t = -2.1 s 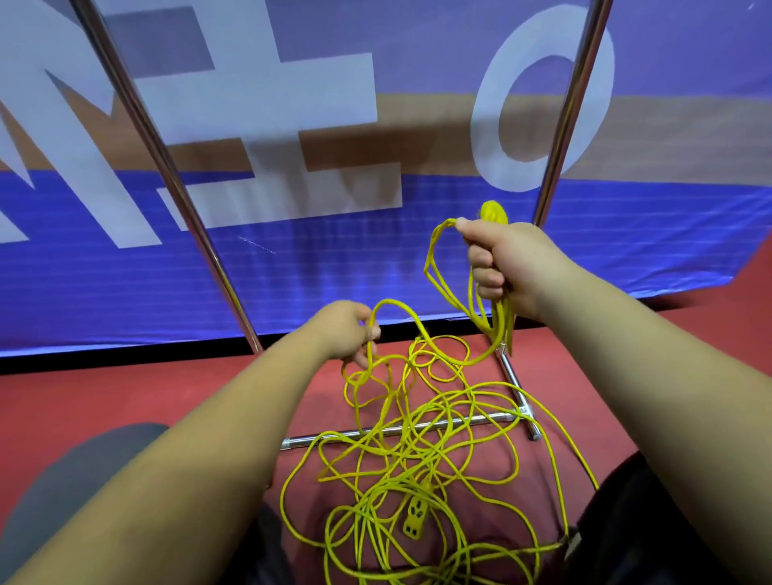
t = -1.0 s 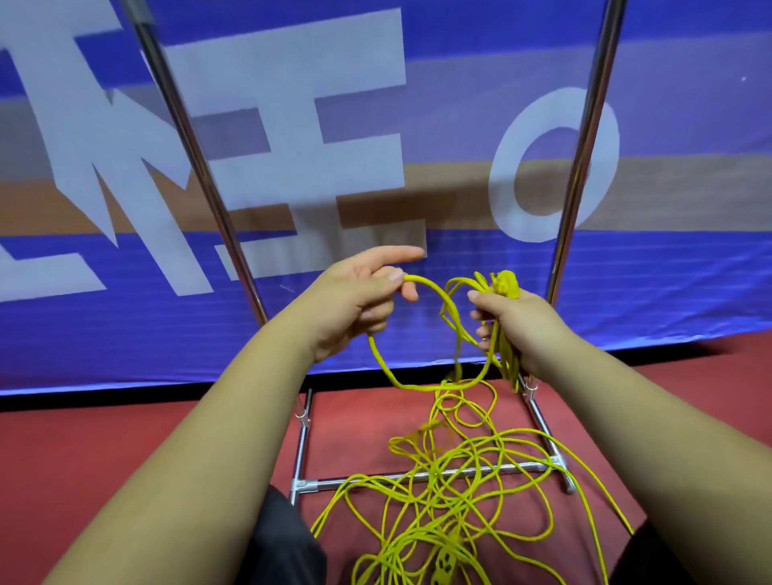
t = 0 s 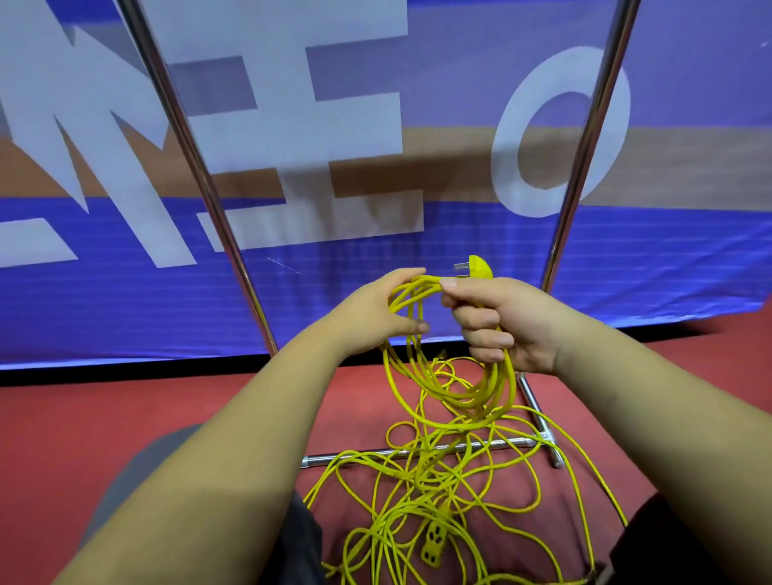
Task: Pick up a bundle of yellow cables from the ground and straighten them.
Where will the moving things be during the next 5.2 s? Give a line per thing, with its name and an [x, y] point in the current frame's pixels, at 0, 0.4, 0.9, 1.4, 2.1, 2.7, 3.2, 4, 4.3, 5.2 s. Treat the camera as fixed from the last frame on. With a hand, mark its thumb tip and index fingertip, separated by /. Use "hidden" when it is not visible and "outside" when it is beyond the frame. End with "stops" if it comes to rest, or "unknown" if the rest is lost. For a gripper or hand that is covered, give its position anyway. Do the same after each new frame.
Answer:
yellow extension cord: [458, 398] [456, 411] [466, 397] [494, 359] [524, 334] [509, 332] [472, 369] [494, 352] [496, 352] [489, 374]
left hand: [430, 330]/[426, 274] [431, 307]/[422, 308] [424, 311]/[429, 305] [409, 322]/[408, 325] [423, 467]/[420, 468] [422, 246]/[427, 274] [442, 302]/[468, 288] [373, 382]/[365, 403] [378, 300]/[394, 293] [421, 297]/[435, 263]
right hand: [443, 282]/[447, 304] [448, 290]/[442, 310] [450, 292]/[438, 312] [483, 255]/[496, 269] [567, 204]/[571, 224] [492, 255]/[519, 275] [457, 277]/[450, 289] [501, 276]/[495, 278] [505, 283]/[504, 282] [465, 307]/[471, 313]

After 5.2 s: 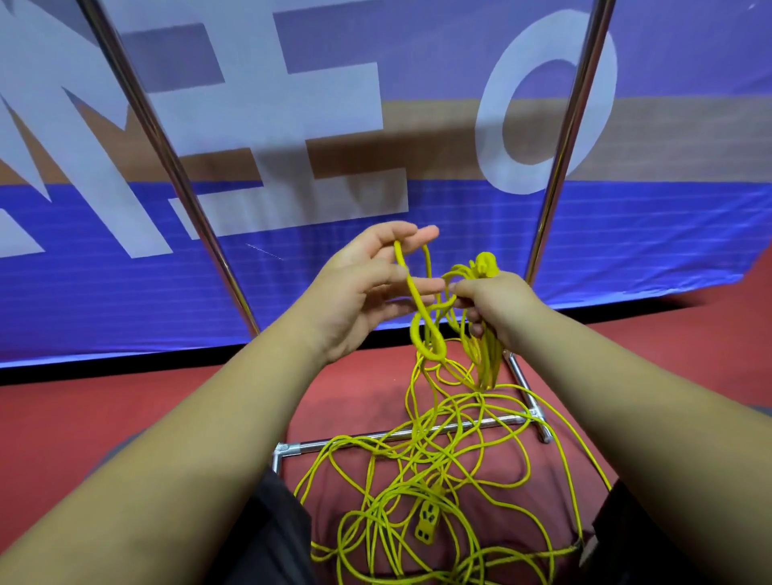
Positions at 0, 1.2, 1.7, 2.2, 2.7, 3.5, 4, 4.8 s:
yellow extension cord: [476, 356] [481, 344] [480, 351] [482, 343] [482, 332] [493, 343] [486, 349] [441, 365]
left hand: [405, 280]/[418, 243] [427, 316]/[428, 325] [419, 291]/[433, 275] [466, 334]/[450, 326] [357, 422]/[371, 440] [398, 286]/[403, 289] [397, 281]/[408, 270] [354, 270]/[362, 263]
right hand: [452, 288]/[458, 294] [470, 251]/[472, 256] [451, 266]/[453, 290] [450, 265]/[457, 276] [507, 203]/[495, 223] [460, 255]/[471, 265] [449, 284]/[464, 292] [411, 294]/[413, 303]

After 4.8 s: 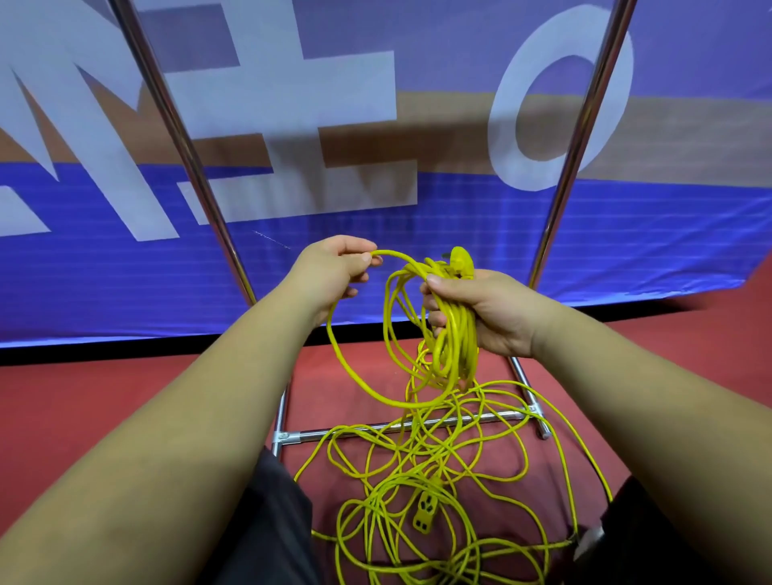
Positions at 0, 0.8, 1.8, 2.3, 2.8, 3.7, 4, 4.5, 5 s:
yellow extension cord: [449, 356] [458, 343] [491, 359] [482, 368] [476, 360] [467, 358] [468, 350] [466, 342] [478, 347]
left hand: [365, 259]/[373, 252] [419, 402]/[429, 397] [354, 283]/[367, 280] [356, 280]/[375, 291] [375, 275]/[375, 296] [391, 287]/[396, 294] [437, 345]/[436, 351] [453, 305]/[447, 322] [432, 313]/[393, 267]
right hand: [423, 284]/[424, 293] [469, 222]/[465, 242] [472, 251]/[479, 262] [446, 298]/[484, 301] [452, 282]/[478, 289] [434, 282]/[437, 292] [450, 261]/[447, 267] [442, 262]/[441, 269] [450, 261]/[456, 266]

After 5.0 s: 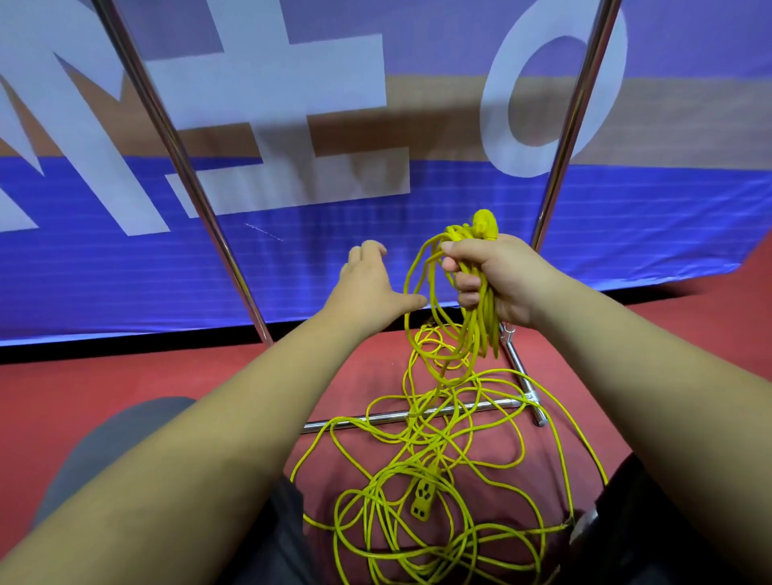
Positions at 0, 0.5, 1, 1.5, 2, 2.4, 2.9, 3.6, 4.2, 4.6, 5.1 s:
yellow extension cord: [470, 335] [460, 364] [449, 353] [475, 350] [481, 333] [485, 316] [501, 307] [472, 248] [465, 188] [446, 284] [475, 302]
left hand: [425, 302]/[385, 257] [415, 282]/[416, 278] [408, 268]/[412, 258] [420, 291]/[394, 288] [437, 404]/[440, 364] [402, 435]/[401, 433] [384, 317]/[376, 322] outside outside [354, 154]/[379, 151] [392, 204]/[393, 215]
right hand: [441, 249]/[447, 254] [423, 292]/[426, 301] [442, 301]/[426, 295] [458, 292]/[470, 280] [490, 245]/[505, 237] [511, 220]/[520, 215] [512, 221]/[517, 217] [486, 145]/[498, 140] [469, 69]/[499, 77] [431, 217]/[419, 204] [451, 207]/[461, 226]

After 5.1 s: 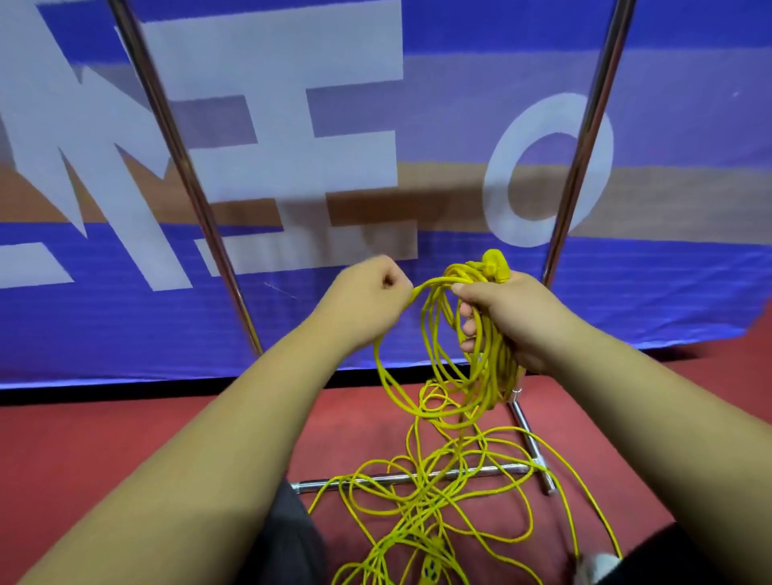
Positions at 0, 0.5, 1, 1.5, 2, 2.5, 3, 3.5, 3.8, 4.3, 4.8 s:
yellow extension cord: [476, 380] [482, 367] [483, 372] [454, 396] [444, 379] [445, 398] [434, 384] [442, 389] [445, 385] [475, 356] [478, 344]
left hand: [400, 284]/[401, 294] [476, 334]/[462, 354] [447, 318]/[451, 315] [439, 311]/[440, 296] [427, 299]/[413, 298] [432, 327]/[464, 266] [422, 299]/[424, 267] [410, 265]/[422, 269] [406, 258]/[420, 263] [404, 438]/[399, 407] [378, 489]/[391, 499]
right hand: [453, 289]/[463, 308] [458, 276]/[457, 285] [460, 303]/[458, 308] [433, 316]/[444, 317] [455, 319]/[457, 316] [452, 342]/[460, 321] [433, 340]/[446, 334] [445, 324]/[440, 316] [442, 318]/[440, 315] [482, 273]/[497, 269] [518, 246]/[530, 249]

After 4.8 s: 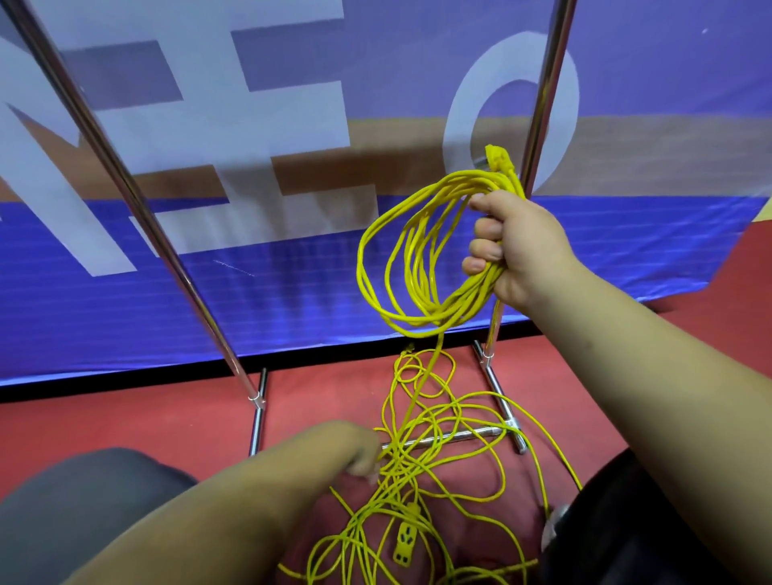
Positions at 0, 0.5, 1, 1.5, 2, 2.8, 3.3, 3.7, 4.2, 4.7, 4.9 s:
yellow extension cord: [440, 314] [457, 318] [430, 303] [414, 340] [408, 334] [426, 315] [429, 329] [427, 320] [431, 320] [426, 321] [419, 312]
left hand: [347, 465]/[363, 473] [361, 332]/[358, 352] [271, 164]/[293, 181] [353, 248]/[356, 255] [375, 272]/[374, 257] [398, 325]/[396, 337] [362, 413]/[376, 416] [346, 448]/[365, 450] [347, 385]/[339, 395] [290, 202]/[303, 201] [284, 107]/[288, 103]
right hand: [474, 206]/[486, 207] [463, 218]/[473, 217] [430, 239]/[440, 244] [385, 256]/[384, 266] [402, 253]/[392, 256] [432, 221]/[423, 231] [430, 219]/[424, 225] [438, 215]/[425, 216] [440, 202]/[427, 213] [427, 220]/[417, 230] [425, 212]/[420, 227]

